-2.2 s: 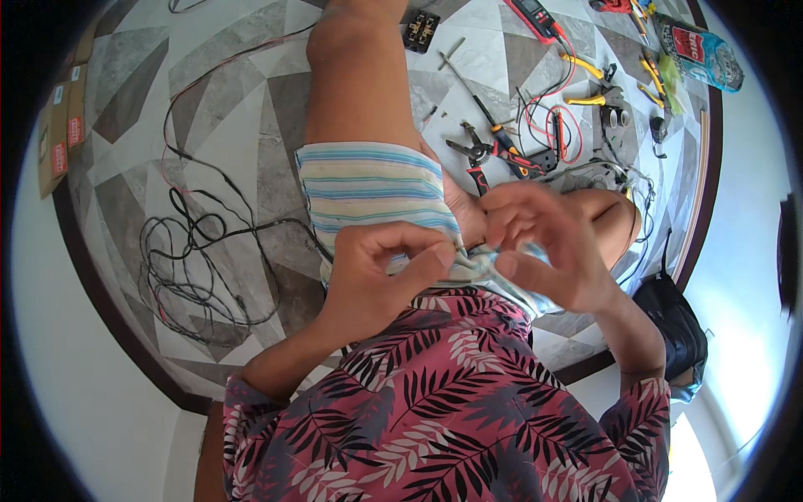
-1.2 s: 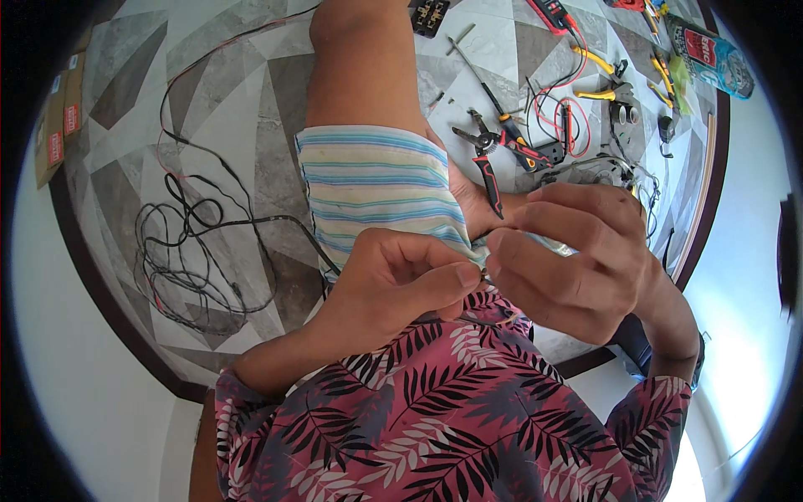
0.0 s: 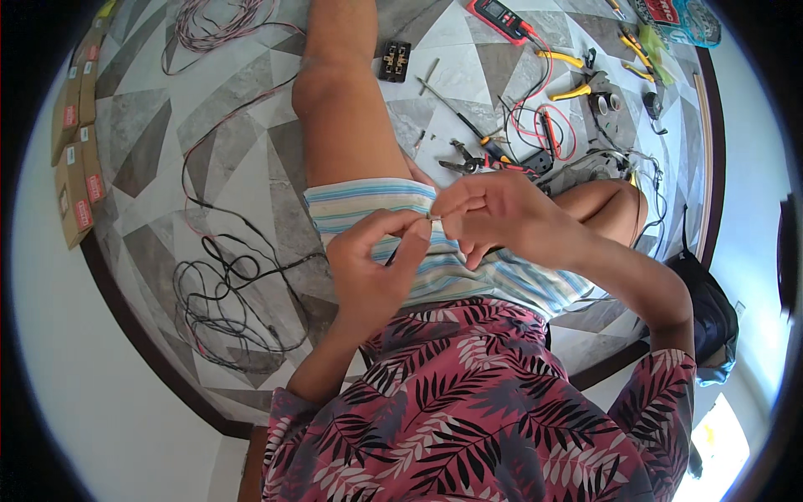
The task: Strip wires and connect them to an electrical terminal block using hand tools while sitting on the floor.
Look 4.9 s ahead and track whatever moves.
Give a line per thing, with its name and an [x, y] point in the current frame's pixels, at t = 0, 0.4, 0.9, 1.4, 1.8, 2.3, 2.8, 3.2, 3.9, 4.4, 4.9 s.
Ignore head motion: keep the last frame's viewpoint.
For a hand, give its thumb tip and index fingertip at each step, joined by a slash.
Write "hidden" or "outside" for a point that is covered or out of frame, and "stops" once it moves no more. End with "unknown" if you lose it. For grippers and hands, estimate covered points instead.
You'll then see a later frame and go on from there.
black electrical cable: [309, 257] [320, 262] [325, 280] [347, 268] [330, 264] [325, 261] [333, 259] [332, 236] [327, 224] stops
large yellow-handled cutting pliers: [578, 74] [578, 74] [578, 74] [576, 73] [605, 67] [678, 161] [616, 134] [551, 193] [517, 189] stops
left hand: [417, 224]/[416, 218] [430, 238]/[427, 233] [411, 195]/[406, 191] [445, 176]/[438, 168] [448, 180]/[438, 171] [450, 195]/[448, 191] [454, 133]/[449, 131] [474, 136]/[466, 129] [486, 145]/[485, 136] stops
right hand: [461, 253]/[456, 230] [482, 241]/[477, 226] [453, 201]/[454, 175] [560, 84]/[567, 100] [600, 72]/[596, 81] [699, 221]/[671, 206] [631, 179]/[610, 170] [543, 226]/[542, 206] [512, 233]/[511, 201] stops

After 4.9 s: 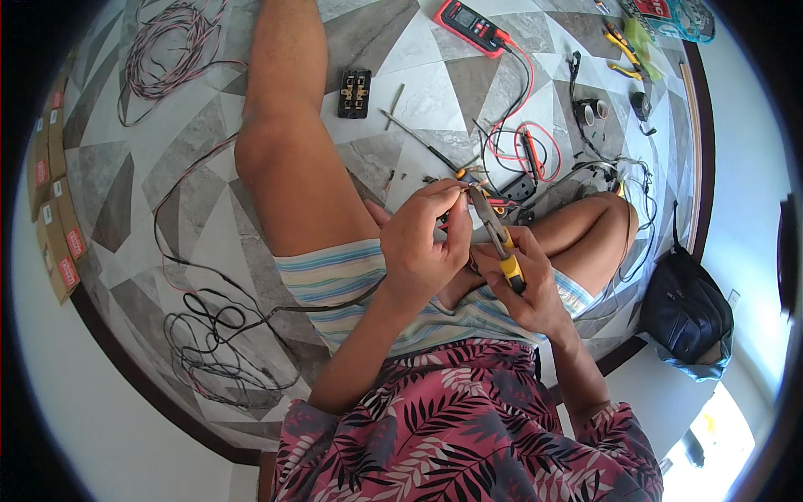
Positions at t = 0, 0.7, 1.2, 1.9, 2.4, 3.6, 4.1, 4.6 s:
large yellow-handled cutting pliers: [497, 235] [490, 224] [481, 203] [488, 145] [499, 139] stops
left hand: [458, 198]/[454, 190] [452, 184]/[447, 177] [442, 170]/[433, 167] [431, 208]/[441, 196] [438, 211]/[443, 195] [435, 247]/[438, 229] [433, 229]/[412, 211] [400, 169]/[387, 153]
right hand: [494, 278]/[486, 247] [482, 264]/[487, 251] [468, 233]/[474, 228] [504, 171]/[507, 152] [454, 208]/[450, 190] [454, 244]/[450, 232] [446, 226]/[444, 212] [422, 171]/[416, 146]

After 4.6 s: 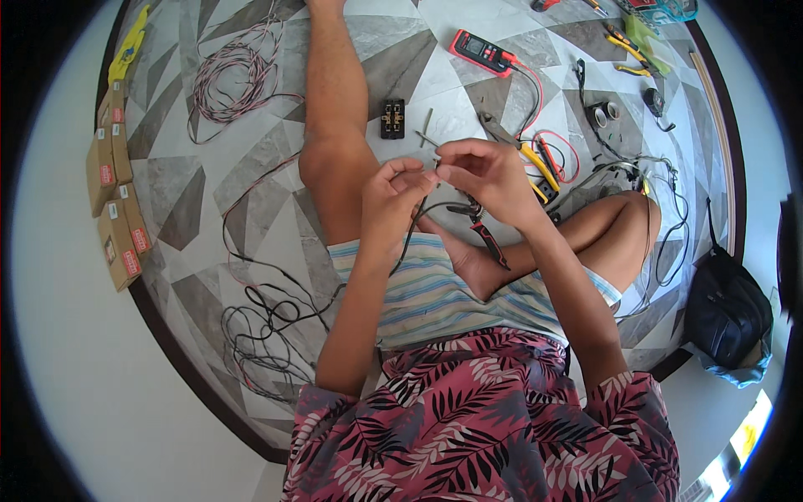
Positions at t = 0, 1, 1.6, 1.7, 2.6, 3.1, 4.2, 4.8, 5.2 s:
black electrical cable: [343, 286] [342, 271] [340, 278] [337, 283] [322, 286] [326, 285] [331, 282] [340, 282] [350, 279]
black terminal block with brass contacts: [393, 118] [404, 112] [422, 137] [427, 157] [437, 201] [446, 202] [448, 204] [431, 203] [418, 195]
left hand: [428, 173]/[419, 163] [411, 116]/[381, 106] [438, 123]/[444, 113] [434, 135]/[446, 123] [402, 185]/[451, 157] [417, 184]/[461, 158] [435, 205]/[462, 158] [407, 202]/[436, 158] [392, 197]/[425, 148]
right hand: [444, 173]/[439, 155] [475, 168]/[479, 154] [492, 187]/[492, 171] [491, 194]/[492, 177] [451, 230]/[449, 217] [457, 229]/[454, 215] [454, 212]/[451, 202] [455, 186]/[460, 168] [572, 162]/[578, 154]

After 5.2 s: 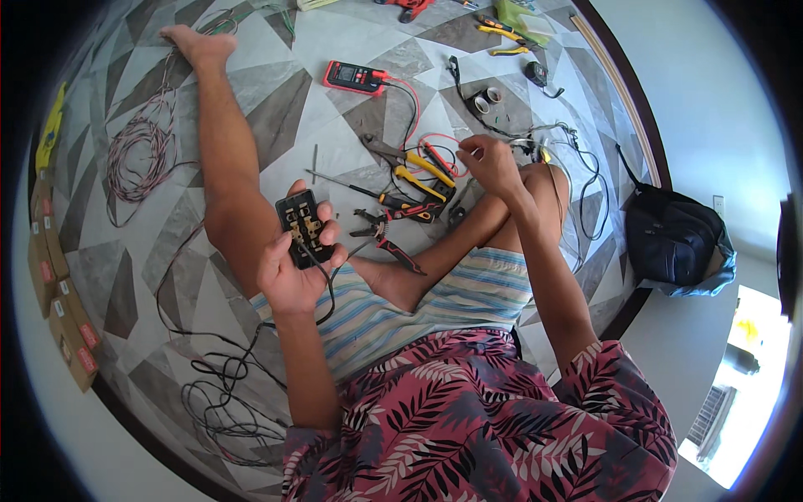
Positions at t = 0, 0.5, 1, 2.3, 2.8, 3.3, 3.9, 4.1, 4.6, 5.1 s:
black electrical cable: [266, 324] [261, 334] [248, 336] [238, 328] [239, 322] [241, 325] [237, 328] [241, 329] [245, 325] [254, 318]
black terminal block with brass contacts: [305, 228] [286, 232] [297, 234] [296, 259] [295, 264] [308, 264] [305, 264] [304, 262] [308, 266] [307, 296]
long black and orange screwdriver: [380, 197] [382, 195] [372, 196] [449, 296] [450, 300] [466, 305] [465, 300] [478, 277] [476, 310] [480, 265]
left hand: [281, 237]/[302, 183] [262, 244]/[276, 186] [279, 241]/[291, 183] [310, 283]/[279, 214] [312, 298]/[272, 220] [329, 294]/[282, 225] [315, 297]/[287, 219] [300, 282]/[288, 211] [273, 276]/[292, 218] [273, 312]/[284, 251]
right hand: [459, 154]/[463, 145] [397, 206]/[407, 192] [398, 200]/[401, 192] [539, 308]/[528, 280] [535, 307]/[520, 287] [556, 319]/[560, 302] [553, 331]/[545, 301] [555, 321]/[547, 285] [510, 325]/[501, 302] [426, 285]/[420, 265]

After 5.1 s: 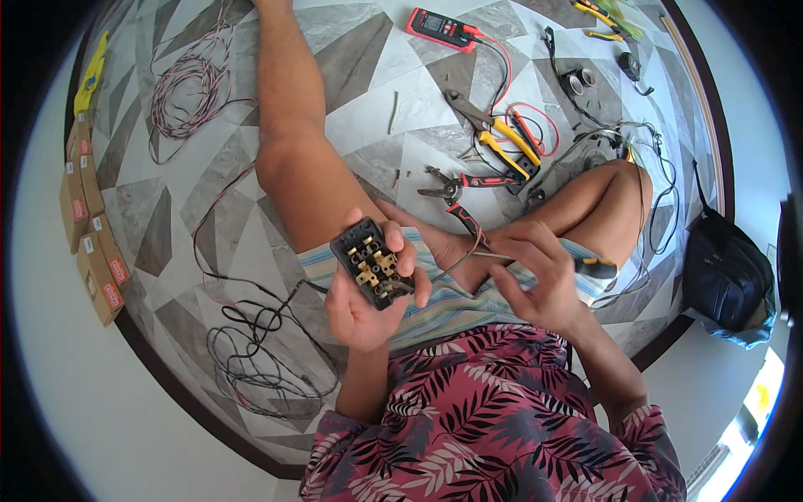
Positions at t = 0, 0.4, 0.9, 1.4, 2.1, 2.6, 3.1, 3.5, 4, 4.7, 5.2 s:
black electrical cable: [304, 281] [308, 273] [325, 272] [326, 281] [301, 289] [307, 289] [307, 288] [304, 291] [290, 295] [286, 301] [288, 309]
black terminal block with brass contacts: [373, 264] [371, 273] [373, 274] [388, 271] [416, 260] [422, 262] [426, 263] [424, 264] [374, 262] [381, 238] [398, 248]
long black and orange screwdriver: [565, 262] [542, 253] [538, 298] [543, 279] [371, 155] [371, 155] [371, 155] [371, 155] [376, 142] [639, 226] [590, 315]
left hand: [329, 277]/[353, 206] [334, 285]/[355, 220] [335, 289]/[351, 221] [351, 286]/[369, 218] [390, 264]/[408, 204] [403, 277]/[421, 210] [408, 280]/[427, 213] [404, 270]/[427, 214] [346, 263]/[371, 204] [356, 248]/[380, 174] [377, 262]/[404, 177]
right hand: [502, 270]/[502, 248] [541, 257]/[540, 244] [546, 316]/[545, 293] [537, 275]/[539, 251] [446, 285]/[444, 272] [445, 295]/[438, 286] [447, 292]/[439, 286] [433, 292]/[436, 263] [348, 125]/[352, 87] [711, 285]/[715, 241] [657, 374]/[693, 341]

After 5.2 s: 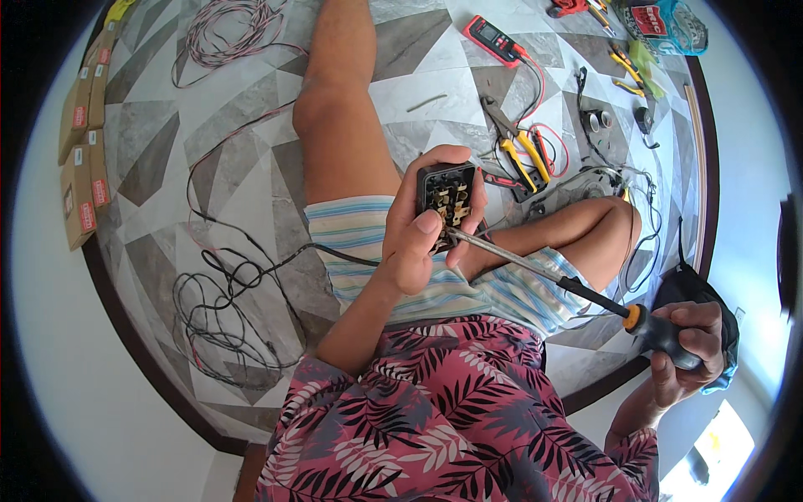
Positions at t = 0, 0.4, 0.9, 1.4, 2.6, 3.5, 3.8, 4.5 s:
long black and orange screwdriver: [597, 299] [599, 298] [598, 306] [590, 311] [593, 308] [593, 324] [600, 318] [597, 314]
left hand: [431, 209]/[459, 146] [433, 212]/[462, 146] [432, 207]/[465, 152] [428, 206]/[455, 150] [452, 243]/[447, 146] [464, 245]/[454, 156] [463, 245]/[451, 155] [458, 249]/[445, 158]
right hand: [648, 360]/[678, 332] [655, 370]/[688, 334] [649, 366]/[674, 330] [640, 382]/[660, 343] [633, 372]/[661, 326] [645, 410]/[660, 354] [659, 375]/[672, 353] [653, 371]/[671, 342]

